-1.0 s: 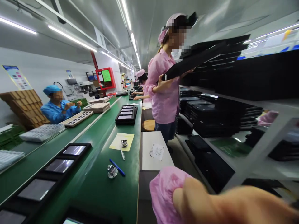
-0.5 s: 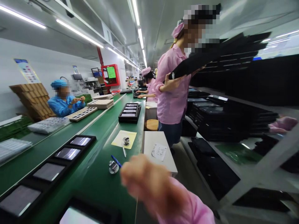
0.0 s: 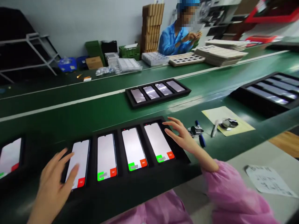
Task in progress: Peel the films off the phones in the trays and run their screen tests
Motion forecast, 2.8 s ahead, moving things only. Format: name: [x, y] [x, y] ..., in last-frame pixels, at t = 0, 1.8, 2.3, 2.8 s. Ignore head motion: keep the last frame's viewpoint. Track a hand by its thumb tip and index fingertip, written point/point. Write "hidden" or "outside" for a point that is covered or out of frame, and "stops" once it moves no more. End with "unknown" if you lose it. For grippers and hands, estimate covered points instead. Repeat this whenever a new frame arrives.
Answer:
clear screen film with label: [158, 142] [152, 157] [155, 124] [158, 118]
right hand: [165, 128]/[161, 125] [183, 153]/[172, 159] [160, 117]/[161, 117] [163, 114]/[165, 115]

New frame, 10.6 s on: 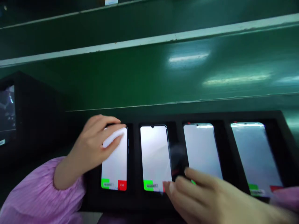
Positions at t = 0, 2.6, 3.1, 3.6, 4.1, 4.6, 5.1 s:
clear screen film with label: [161, 163] [157, 155] stops
clear screen film with label: [114, 159] [120, 160] [121, 114] [113, 125] [112, 125] [115, 134] [114, 157]
left hand: [115, 134]/[122, 130] [85, 143]/[84, 136] [81, 141]/[91, 132] [80, 140]/[91, 132] [102, 162]/[92, 133] [101, 172]/[93, 134] [91, 172]/[88, 139]
right hand: [176, 196]/[174, 197] [125, 190]/[126, 192] [125, 110]/[128, 110] [121, 126]/[122, 132] [120, 128]/[118, 133] [118, 139]/[119, 141] outside/[122, 196]

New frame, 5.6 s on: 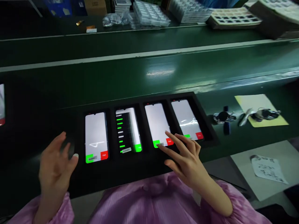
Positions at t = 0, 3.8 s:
left hand: [80, 156]/[64, 138] [85, 171]/[84, 158]
right hand: [171, 160]/[164, 148] [200, 147]/[192, 139]

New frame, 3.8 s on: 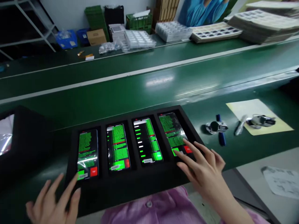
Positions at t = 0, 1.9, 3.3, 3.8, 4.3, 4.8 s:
left hand: [76, 192]/[76, 177] [83, 161]/[75, 153] [84, 172]/[72, 162] [84, 177]/[78, 165] [86, 181]/[80, 169] [87, 180]/[83, 168]
right hand: [186, 164]/[179, 155] [193, 153]/[179, 142] unknown

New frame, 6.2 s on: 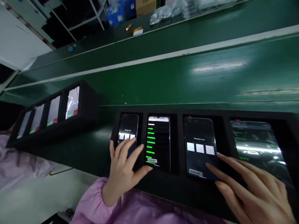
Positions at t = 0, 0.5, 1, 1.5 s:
left hand: [146, 162]/[140, 145] [157, 171]/[153, 153] [159, 173]/[154, 153] [156, 170]/[154, 154]
right hand: [219, 179]/[207, 164] [219, 181]/[210, 167] [217, 176]/[209, 165] [221, 169]/[214, 156]

